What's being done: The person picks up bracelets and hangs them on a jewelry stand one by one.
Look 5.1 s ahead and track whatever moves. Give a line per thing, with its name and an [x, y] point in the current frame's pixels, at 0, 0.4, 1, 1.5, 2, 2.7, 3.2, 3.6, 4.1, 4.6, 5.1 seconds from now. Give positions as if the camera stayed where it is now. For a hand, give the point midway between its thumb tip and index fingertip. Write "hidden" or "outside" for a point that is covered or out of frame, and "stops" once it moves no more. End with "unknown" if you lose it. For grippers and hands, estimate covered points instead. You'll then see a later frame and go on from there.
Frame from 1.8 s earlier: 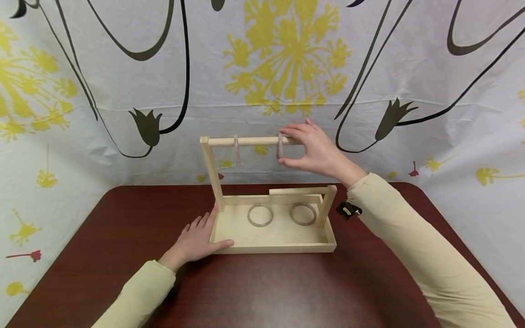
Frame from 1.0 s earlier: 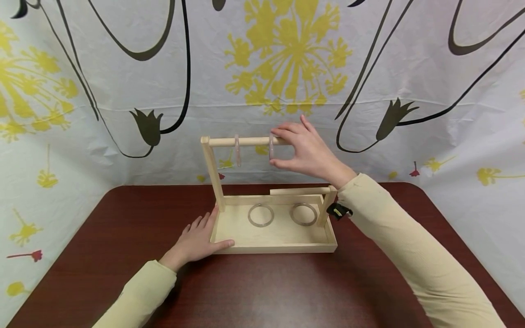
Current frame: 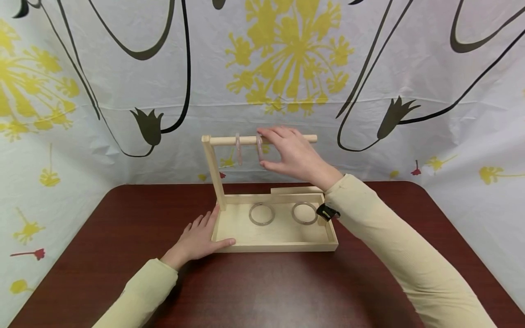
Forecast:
right hand: [264, 147] [262, 148] [283, 148] [315, 162] [333, 179] [339, 205] [335, 217] [334, 220] [331, 226] stops

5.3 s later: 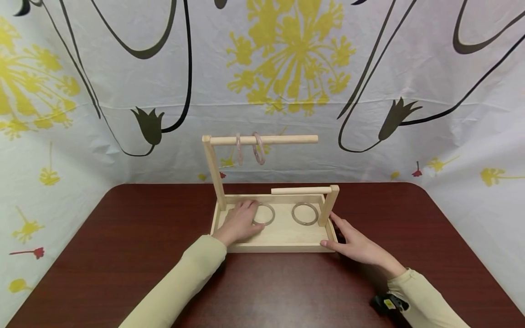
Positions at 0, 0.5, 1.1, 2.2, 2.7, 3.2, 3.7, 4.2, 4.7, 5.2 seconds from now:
pale pink bracelet: [262, 214] [261, 217] [256, 223] [256, 222] [254, 219] [250, 214] [252, 209] [252, 203] [257, 199] [265, 196]
left hand: [266, 214] [264, 217] [259, 222] [267, 222] [263, 216] [258, 208] [262, 205] [261, 200] [264, 197] [273, 195]

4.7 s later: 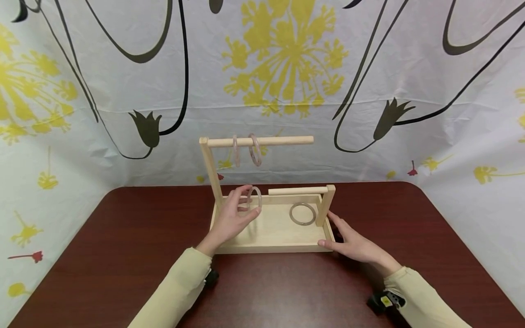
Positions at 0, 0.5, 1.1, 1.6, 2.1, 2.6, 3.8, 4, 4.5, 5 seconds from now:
pale pink bracelet: [254, 200] [263, 197] [278, 197] [282, 198] [289, 198] [298, 197] [312, 196] stops
left hand: [261, 197] [270, 195] [284, 194] [289, 197] [296, 197] [303, 196] [317, 195] [318, 195] [315, 194] [305, 192]

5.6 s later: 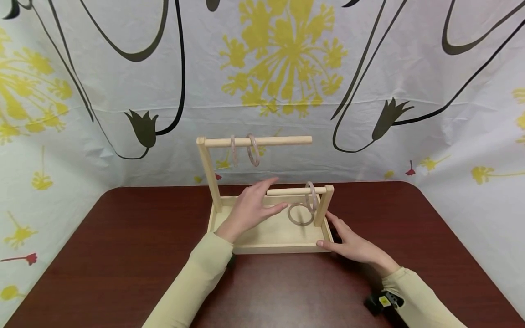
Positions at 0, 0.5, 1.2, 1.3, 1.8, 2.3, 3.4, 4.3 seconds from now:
pale pink bracelet: [300, 214] [300, 214] [300, 214] [300, 214] [300, 214] [300, 214] [301, 214] [277, 219]
left hand: [287, 191] [280, 196] [286, 205] [288, 205] [298, 208] [307, 213] [314, 219] [289, 222]

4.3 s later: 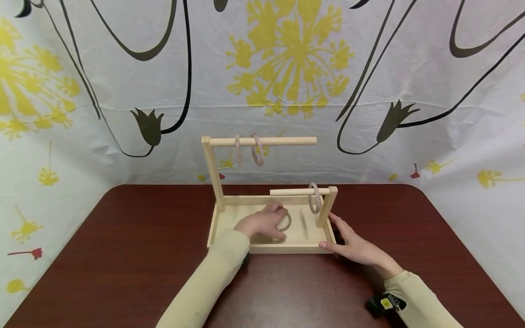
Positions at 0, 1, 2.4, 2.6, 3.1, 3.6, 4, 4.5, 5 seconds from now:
pale pink bracelet: [280, 220] [252, 222] [248, 224] [249, 224] [252, 222] [253, 217] [255, 213] [255, 207] [253, 201]
left hand: [292, 223] [266, 225] [257, 226] [259, 224] [262, 219] [263, 214] [264, 209] [263, 205] [260, 197]

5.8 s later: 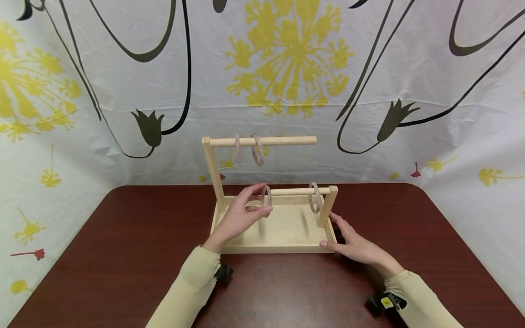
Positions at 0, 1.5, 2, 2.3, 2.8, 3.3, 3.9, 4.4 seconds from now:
pale pink bracelet: [267, 200] [290, 198] [296, 198] stops
left hand: [273, 195] [295, 195] [302, 194] [303, 193] [302, 193] [301, 194] [275, 199] [254, 209]

